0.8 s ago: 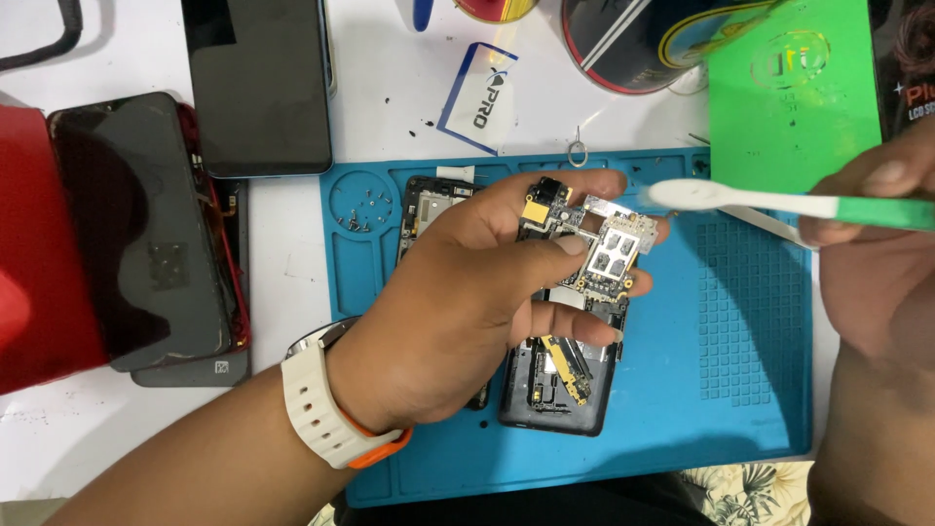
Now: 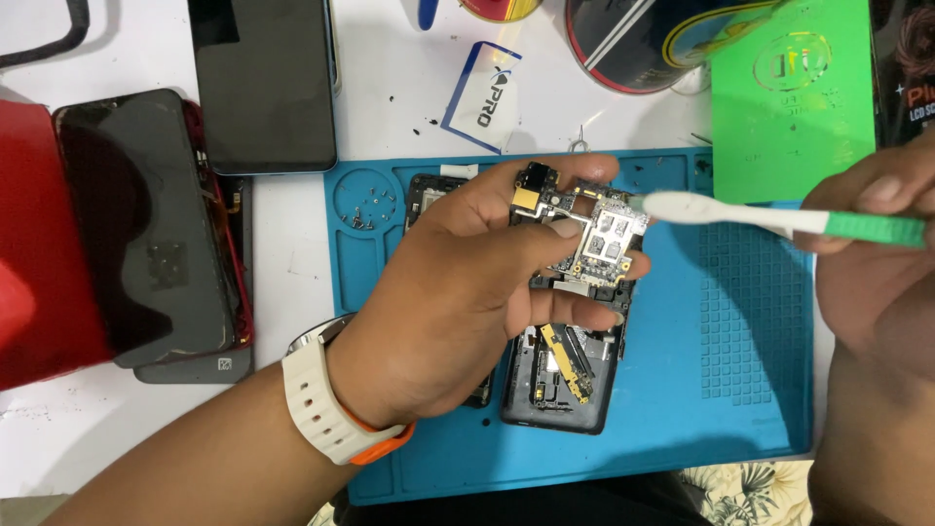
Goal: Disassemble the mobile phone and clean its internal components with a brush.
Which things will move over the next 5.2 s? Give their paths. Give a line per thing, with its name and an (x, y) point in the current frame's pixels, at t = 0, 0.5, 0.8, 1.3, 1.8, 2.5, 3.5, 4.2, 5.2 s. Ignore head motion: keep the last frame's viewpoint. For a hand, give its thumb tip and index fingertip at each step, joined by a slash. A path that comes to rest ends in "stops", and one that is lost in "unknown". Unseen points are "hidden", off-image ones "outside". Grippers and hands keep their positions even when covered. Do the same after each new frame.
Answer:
phone motherboard: (579, 224) (589, 225) (592, 225) (589, 226) (595, 229) (609, 235) (612, 239) (620, 241) (613, 249)
green and white toothbrush: (811, 221) (775, 263) (769, 253) (796, 226) (763, 245) (781, 242) (759, 271) (753, 285) (732, 284)
left hand: (576, 224)/(611, 171) (590, 222)/(621, 175) (593, 223)/(624, 172) (579, 207)/(619, 174) (582, 214)/(619, 178) (583, 209)/(632, 177) (591, 216)/(641, 198) (603, 223)/(661, 210) (559, 182)/(651, 205)
right hand: (930, 222)/(897, 215) (893, 234)/(871, 226) (879, 223)/(857, 214) (901, 204)/(876, 197) (872, 223)/(850, 212) (883, 218)/(863, 210) (857, 239)/(838, 230) (869, 264)/(839, 247) (816, 264)/(795, 245)

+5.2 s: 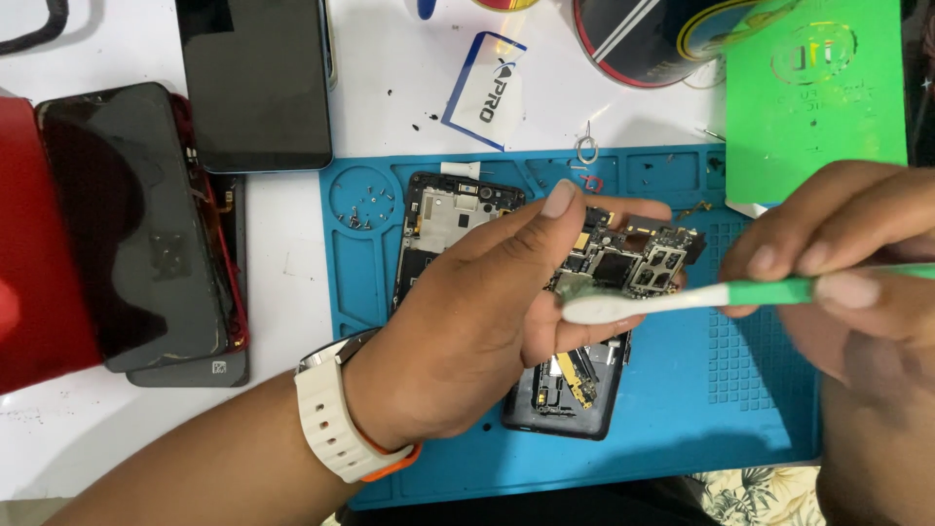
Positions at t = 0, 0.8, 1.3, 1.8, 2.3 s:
phone motherboard: (622, 259) (622, 250) (603, 239) (617, 250) (619, 244)
green and white toothbrush: (745, 292) (736, 289) (808, 292) (739, 260) (745, 260)
left hand: (566, 188)/(662, 210) (585, 207)/(655, 200) (539, 180)/(640, 181) (544, 175)/(653, 187) (544, 172)/(650, 184)
right hand: (836, 274)/(814, 253) (816, 283)/(801, 259) (917, 284)/(860, 251) (835, 258)/(822, 234) (840, 254)/(825, 231)

